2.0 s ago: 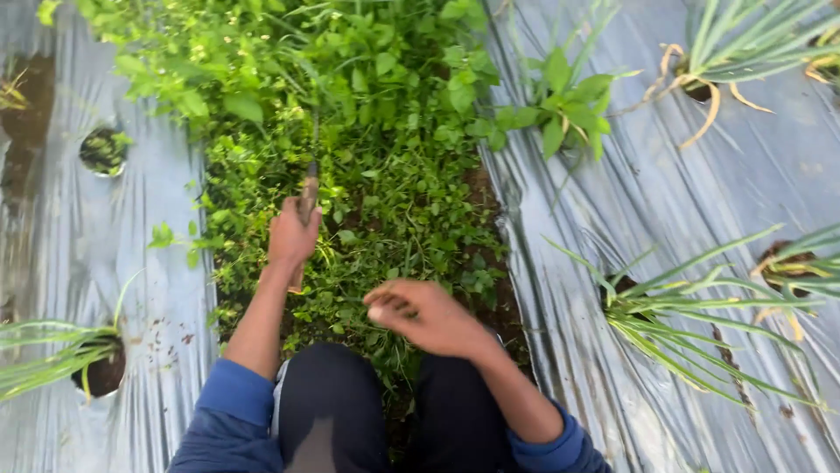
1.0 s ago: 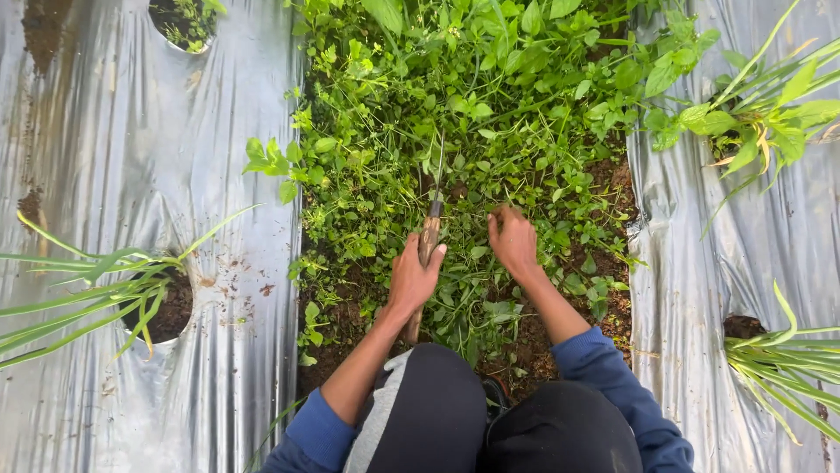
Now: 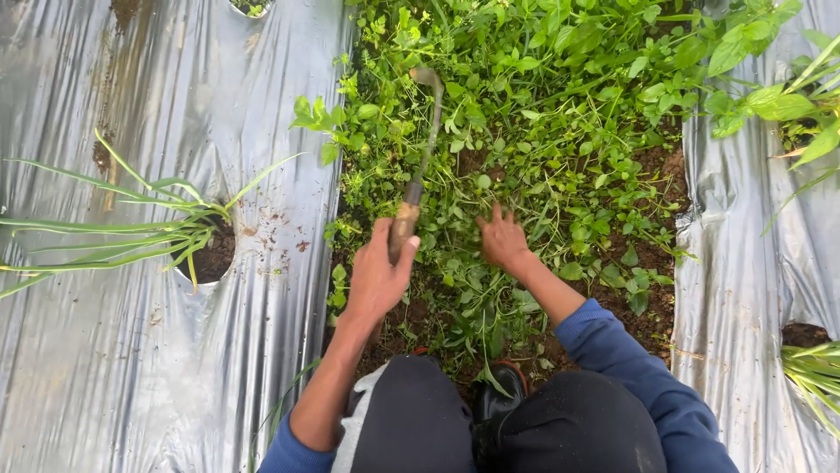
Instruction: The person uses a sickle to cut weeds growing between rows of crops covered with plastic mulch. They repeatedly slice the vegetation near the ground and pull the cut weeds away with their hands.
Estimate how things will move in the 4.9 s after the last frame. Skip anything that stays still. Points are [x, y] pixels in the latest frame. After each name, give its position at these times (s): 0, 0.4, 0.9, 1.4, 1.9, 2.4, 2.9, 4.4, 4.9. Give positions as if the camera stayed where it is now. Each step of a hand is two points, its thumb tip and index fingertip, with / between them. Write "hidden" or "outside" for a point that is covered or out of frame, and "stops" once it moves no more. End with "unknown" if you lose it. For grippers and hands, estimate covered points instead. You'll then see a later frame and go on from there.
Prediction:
sickle with wooden handle: [413, 192] [496, 229] [465, 263] [572, 270] [587, 263] [612, 244] [610, 244] [571, 264] [575, 265]
pile of cut green weeds: [483, 282] [483, 298] [519, 278] stops
left hand: [416, 238]/[404, 229] [478, 264]/[471, 254] [453, 289]/[433, 280] [553, 295]/[541, 295] [580, 282]/[578, 305] [612, 271]/[597, 291] [613, 269]/[589, 289] [564, 283]/[546, 288] [571, 286]/[556, 293]
right hand: [470, 245]/[477, 217] [502, 266]/[497, 261] [525, 272]/[537, 253] [648, 273]/[667, 258] [748, 250]/[757, 239] stops

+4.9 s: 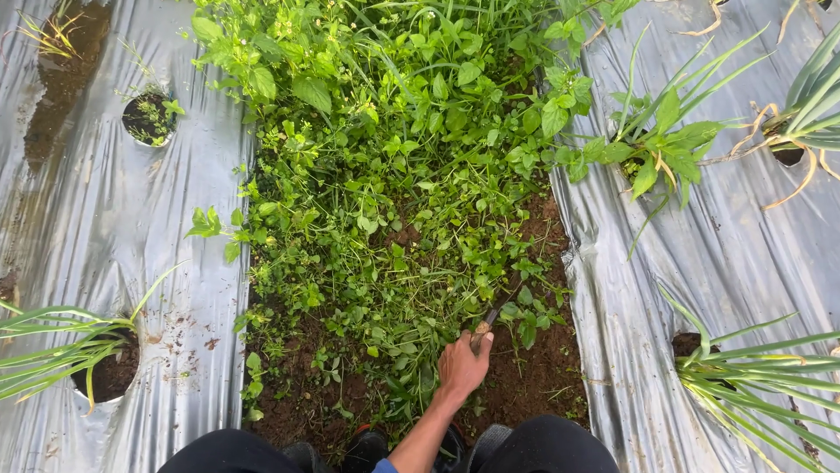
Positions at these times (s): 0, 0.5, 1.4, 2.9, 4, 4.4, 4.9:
sickle with wooden handle: [491, 317] [502, 307] [494, 321] [451, 308] [456, 316] [502, 336] [527, 322]
left hand: [490, 337]/[481, 346] [506, 326]/[495, 332] [501, 341]/[490, 362] [460, 324]/[453, 348] [464, 333]/[458, 357] [502, 349]/[496, 365] [529, 334]/[517, 343]

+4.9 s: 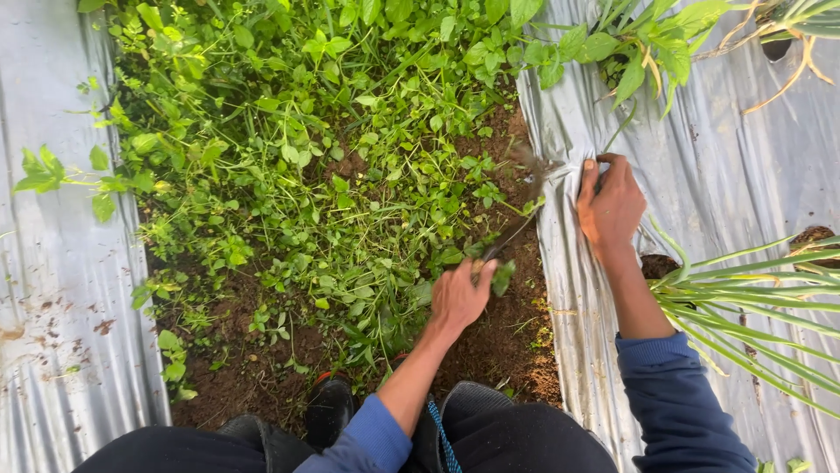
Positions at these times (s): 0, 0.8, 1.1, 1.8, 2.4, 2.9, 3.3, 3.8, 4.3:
sickle with wooden handle: [491, 254] [452, 261] [485, 226] [447, 297] [410, 279] [408, 273] [404, 271] stops
left hand: [494, 268]/[480, 276] [456, 272]/[462, 299] [489, 246]/[482, 269] [449, 306]/[449, 336] [411, 286]/[423, 314] [418, 287]/[418, 309] [415, 284]/[413, 303] [410, 286]/[406, 304] [407, 284]/[403, 302]
right hand: [590, 164]/[600, 162] [594, 162]/[602, 162] [593, 163]/[602, 163] [593, 163]/[603, 160] [471, 178]/[491, 193] [478, 190]/[483, 207] [477, 194]/[471, 223] [478, 231]/[474, 255] [478, 296]/[477, 317]

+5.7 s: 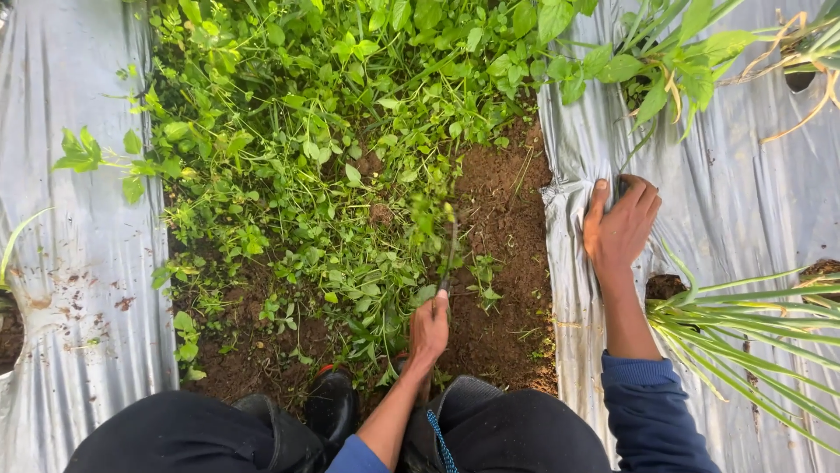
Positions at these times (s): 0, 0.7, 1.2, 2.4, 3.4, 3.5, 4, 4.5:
sickle with wooden handle: [444, 282] [453, 304] [476, 288] [418, 326] [429, 285] [442, 281] [418, 293] [465, 255]
left hand: [444, 299]/[445, 326] [452, 312]/[451, 337] [479, 301]/[475, 322] [414, 336]/[416, 370] [429, 297]/[433, 324] [440, 289]/[446, 315] [425, 296]/[423, 319] [465, 271]/[461, 293]

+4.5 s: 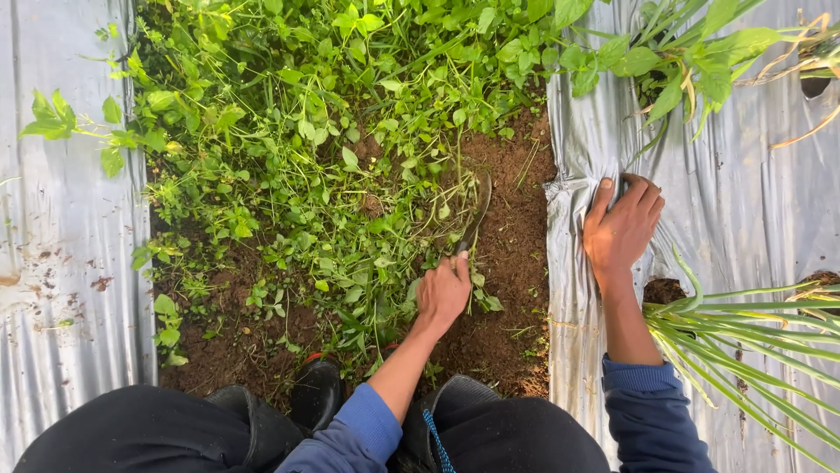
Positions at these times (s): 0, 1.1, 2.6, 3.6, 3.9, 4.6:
sickle with wooden handle: [462, 247] [415, 287] [391, 252] [391, 262] [374, 327] [404, 275]
left hand: [461, 263]/[455, 285] [415, 292]/[409, 315] [394, 270]/[391, 294] [392, 272]/[392, 297] [380, 338]/[369, 353] [407, 289]/[401, 314]

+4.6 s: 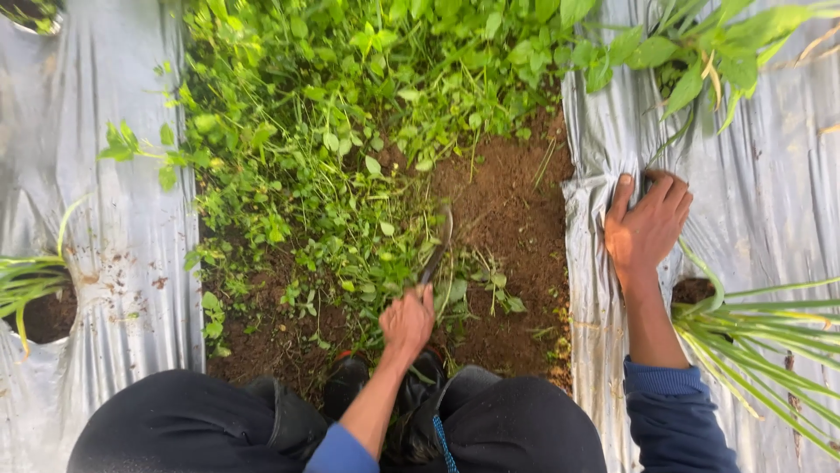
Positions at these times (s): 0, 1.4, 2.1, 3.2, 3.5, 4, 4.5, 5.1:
sickle with wooden handle: [425, 276] [413, 272] [418, 245] [383, 305] [415, 256] [390, 293] [368, 232] [349, 264]
left hand: [428, 289]/[423, 313] [417, 286]/[415, 309] [424, 262]/[418, 284] [391, 312]/[393, 330] [417, 273]/[412, 291] [397, 303]/[401, 322] [364, 252]/[365, 264] [347, 290]/[338, 289]
right hand: [628, 177]/[645, 180] [625, 183]/[641, 183] [465, 246]/[469, 229] [469, 244]/[470, 230] [468, 244]/[469, 230] stops

